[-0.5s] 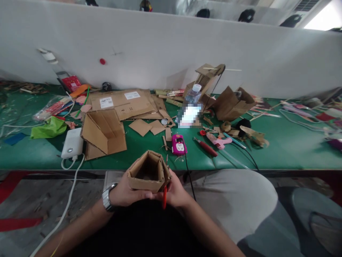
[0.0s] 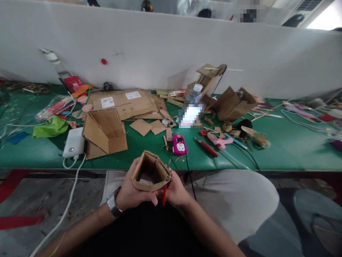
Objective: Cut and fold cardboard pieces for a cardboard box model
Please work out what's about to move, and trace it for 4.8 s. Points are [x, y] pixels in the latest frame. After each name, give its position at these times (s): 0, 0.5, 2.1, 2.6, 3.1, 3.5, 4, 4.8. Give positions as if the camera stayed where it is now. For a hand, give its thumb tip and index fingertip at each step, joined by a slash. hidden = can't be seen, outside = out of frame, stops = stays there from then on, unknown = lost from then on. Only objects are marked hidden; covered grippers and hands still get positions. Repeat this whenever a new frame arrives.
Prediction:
long creased cardboard strip: [151, 173] [150, 178] [151, 167] [152, 166] [149, 172] [154, 179] [154, 183] [153, 183]
red-handled scissors: [166, 186] [172, 183] [176, 177] [181, 179] [182, 180] [181, 174] [178, 175] [176, 178]
left hand: [158, 204]/[150, 156] [155, 209]/[152, 163] [155, 198]/[138, 151] [157, 190]/[134, 152] [156, 187]/[137, 157] [155, 204]/[145, 158] unknown
right hand: [152, 204]/[155, 177] [159, 205]/[164, 180] [158, 191]/[169, 174] [158, 189]/[174, 173] [156, 186]/[174, 173] [160, 196]/[170, 169] [157, 199]/[162, 172] [155, 194]/[159, 168]

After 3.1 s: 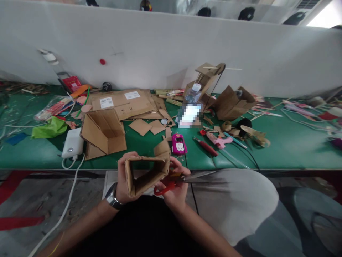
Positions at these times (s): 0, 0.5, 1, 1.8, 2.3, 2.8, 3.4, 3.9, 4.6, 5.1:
long creased cardboard strip: [148, 171] [152, 179] [152, 183] [152, 182] [152, 171] [156, 173] [150, 168] [150, 165] [150, 168] [148, 168]
red-handled scissors: [181, 180] [179, 174] [177, 175] [174, 177] [198, 186] [189, 170] [174, 173] [175, 167] [177, 162] [172, 170]
left hand: [154, 187]/[136, 157] [153, 204]/[143, 158] unknown
right hand: [155, 185]/[173, 172] [159, 195]/[168, 168] [155, 198]/[160, 172] [154, 194]/[157, 168] [174, 189]/[185, 173] [171, 189]/[175, 167] [155, 192]/[162, 170] [156, 183]/[168, 161] [157, 180]/[171, 156] [152, 192]/[168, 163]

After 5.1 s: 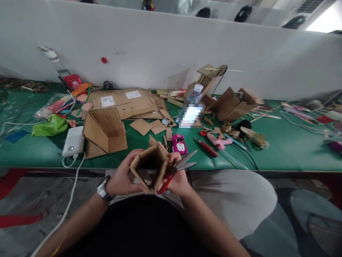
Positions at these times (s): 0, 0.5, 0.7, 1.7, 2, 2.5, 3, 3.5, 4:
long creased cardboard strip: [150, 168] [149, 174] [151, 172] [151, 170] [149, 150] [147, 148] [151, 131] [152, 139] [159, 148]
red-handled scissors: [174, 170] [172, 176] [172, 176] [170, 176] [168, 154] [170, 154] [177, 151] [181, 148] [189, 169]
left hand: [148, 195]/[144, 153] [154, 198]/[150, 168] [156, 196]/[153, 172] [161, 189]/[157, 164] [159, 168]/[153, 152] [143, 169]/[136, 143] [132, 163]/[127, 162] [127, 169]/[135, 172] [132, 165]/[131, 162]
right hand: [154, 192]/[169, 164] [151, 197]/[166, 168] [153, 207]/[168, 167] [153, 205]/[164, 168] [148, 179]/[162, 150] [147, 171]/[167, 146] [159, 158]/[174, 145] [166, 147]/[176, 145] [172, 164]/[183, 166]

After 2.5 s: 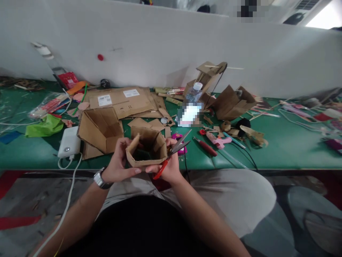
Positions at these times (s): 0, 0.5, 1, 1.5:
long creased cardboard strip: [146, 148] [150, 131] [151, 139] [158, 148]
red-handled scissors: [169, 155] [176, 152] [180, 148] [189, 169]
left hand: [142, 170]/[134, 144] [130, 164]/[125, 163] [126, 170]/[134, 173] [131, 166]/[130, 162]
right hand: [146, 173]/[166, 146] [158, 159]/[173, 145] [165, 147]/[176, 145] [171, 164]/[182, 166]

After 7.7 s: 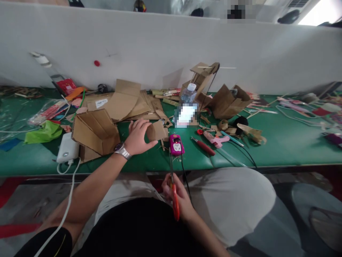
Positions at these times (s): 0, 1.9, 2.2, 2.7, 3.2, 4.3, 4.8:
red-handled scissors: [173, 188] [175, 151] [177, 146] [164, 144] [164, 144] [163, 142] [169, 142]
partly built cardboard box: [95, 133] [130, 148] [129, 149] [127, 152] [127, 153] [125, 155] [123, 153]
small cardboard square: [154, 131] [152, 151] [148, 147] [136, 145] [136, 146] [134, 147] [138, 143]
left hand: [156, 141]/[152, 125] [131, 161]/[118, 139] [127, 175]/[115, 126] [135, 162]/[126, 129] [138, 163]/[125, 130] [136, 163]/[125, 132] [134, 162]/[120, 130]
right hand: [164, 185]/[165, 183] [161, 153]/[170, 149] [161, 147]/[169, 143] [148, 146]/[159, 143] [147, 147]/[159, 144] [145, 148]/[157, 145] [150, 143]/[161, 141]

